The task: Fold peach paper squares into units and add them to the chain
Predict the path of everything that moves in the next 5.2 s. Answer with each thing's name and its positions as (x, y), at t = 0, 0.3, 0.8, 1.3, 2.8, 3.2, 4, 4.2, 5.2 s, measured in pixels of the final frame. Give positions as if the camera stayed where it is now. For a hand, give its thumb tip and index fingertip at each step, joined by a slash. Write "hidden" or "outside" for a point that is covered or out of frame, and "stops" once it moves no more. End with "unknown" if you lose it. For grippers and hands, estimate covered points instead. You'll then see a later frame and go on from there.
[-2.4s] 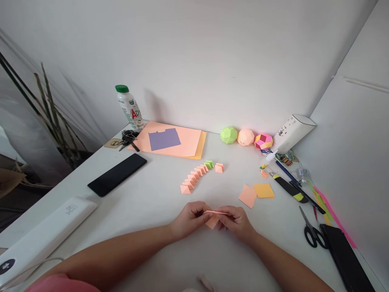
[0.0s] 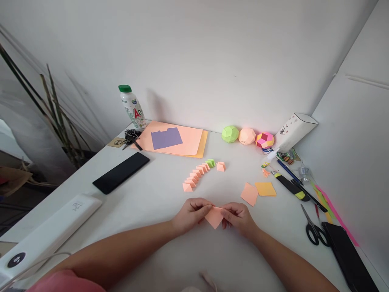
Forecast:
left hand: (212, 205)/(214, 213) (211, 204)/(212, 209) (216, 212)/(212, 215) (213, 210)/(208, 211) (211, 207)/(206, 210) (213, 202)/(207, 207) (214, 207)/(212, 198) (215, 212)/(214, 201) (219, 217)/(211, 214)
right hand: (222, 211)/(217, 215) (222, 210)/(217, 214) (218, 213)/(214, 218) (220, 212)/(218, 218) (223, 209)/(225, 214) (226, 204)/(226, 209) (221, 214)/(218, 208) (220, 213)/(223, 217) (221, 211)/(227, 217)

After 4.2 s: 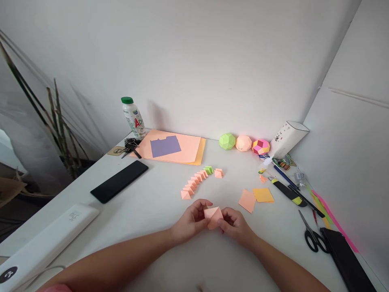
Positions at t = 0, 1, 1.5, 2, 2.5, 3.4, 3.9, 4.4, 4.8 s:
left hand: (213, 219)/(212, 208) (216, 224)/(209, 222) (213, 223)/(217, 214) (213, 225)/(221, 215) (212, 222)/(218, 212) (211, 223)/(215, 212) (210, 224)/(214, 216) (211, 222)/(217, 211) (215, 222)/(220, 220)

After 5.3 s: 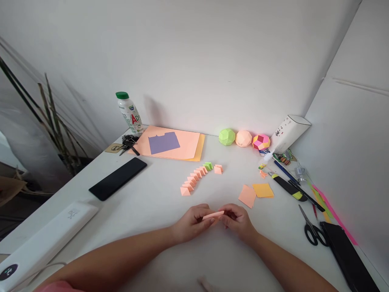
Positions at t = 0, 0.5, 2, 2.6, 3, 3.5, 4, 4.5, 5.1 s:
left hand: (215, 218)/(223, 220) (215, 217)/(210, 231) (216, 219)/(212, 232) (216, 220)/(213, 232) (215, 216)/(217, 220) (214, 216)/(212, 217) (214, 216)/(209, 221) stops
right hand: (220, 216)/(219, 214) (221, 214)/(220, 214) (220, 215)/(223, 218) (222, 218)/(218, 216) (219, 216)/(218, 217) (219, 217)/(215, 218) (219, 217)/(216, 221) (219, 216)/(217, 220) (217, 219)/(215, 223)

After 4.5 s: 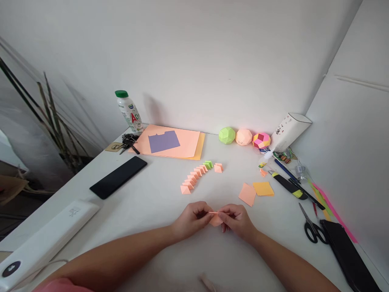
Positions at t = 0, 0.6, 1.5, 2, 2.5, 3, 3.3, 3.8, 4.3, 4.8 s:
left hand: (214, 214)/(211, 220) (212, 217)/(210, 221) (213, 217)/(210, 220) (210, 216)/(207, 219) (212, 218)/(208, 220) (210, 220)/(206, 221) (211, 215)/(206, 216) (210, 204)/(207, 215) (216, 218)/(213, 217) (217, 226)/(220, 218)
right hand: (219, 214)/(217, 219) (217, 218)/(215, 221) (217, 217)/(217, 222) (221, 214)/(224, 219) (219, 218)/(220, 222) (222, 217)/(224, 221) (228, 205)/(230, 210) (221, 209)/(228, 214) (220, 212)/(223, 214) (219, 214)/(224, 216)

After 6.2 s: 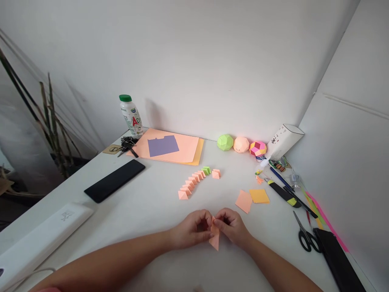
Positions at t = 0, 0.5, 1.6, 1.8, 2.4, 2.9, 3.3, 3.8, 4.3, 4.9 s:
peach paper square: (215, 234) (211, 225) (212, 221) (212, 221) (212, 221) (213, 225) (212, 223) (213, 223) stops
left hand: (215, 234)/(209, 227) (211, 221)/(211, 220) (213, 223)/(217, 224) (212, 221)/(216, 226) (209, 219)/(215, 211) (210, 224)/(216, 216) (214, 225)/(219, 226) (213, 223)/(219, 221) (214, 222)/(217, 227) (214, 222)/(216, 230)
right hand: (215, 220)/(217, 223) (213, 225)/(217, 232) (216, 222)/(213, 224) (216, 220)/(218, 225) (216, 221)/(226, 228) (215, 223)/(223, 229) (216, 222)/(221, 228) (217, 220)/(219, 220) stops

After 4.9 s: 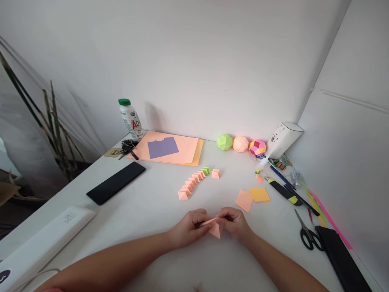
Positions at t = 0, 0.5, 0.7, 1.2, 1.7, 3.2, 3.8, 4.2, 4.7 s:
left hand: (214, 222)/(216, 230) (212, 221)/(213, 229) (213, 221)/(214, 227) (212, 220)/(213, 219) (212, 220)/(210, 220) (208, 219)/(203, 220) (209, 221)/(206, 223) (206, 219)/(203, 220) (209, 224)/(206, 226)
right hand: (216, 219)/(218, 222) (221, 213)/(216, 220) (217, 217)/(214, 222) (215, 219)/(211, 219) (214, 221)/(211, 222) (214, 221)/(213, 225) (214, 222)/(213, 226) (215, 221)/(216, 225) (215, 224)/(216, 228)

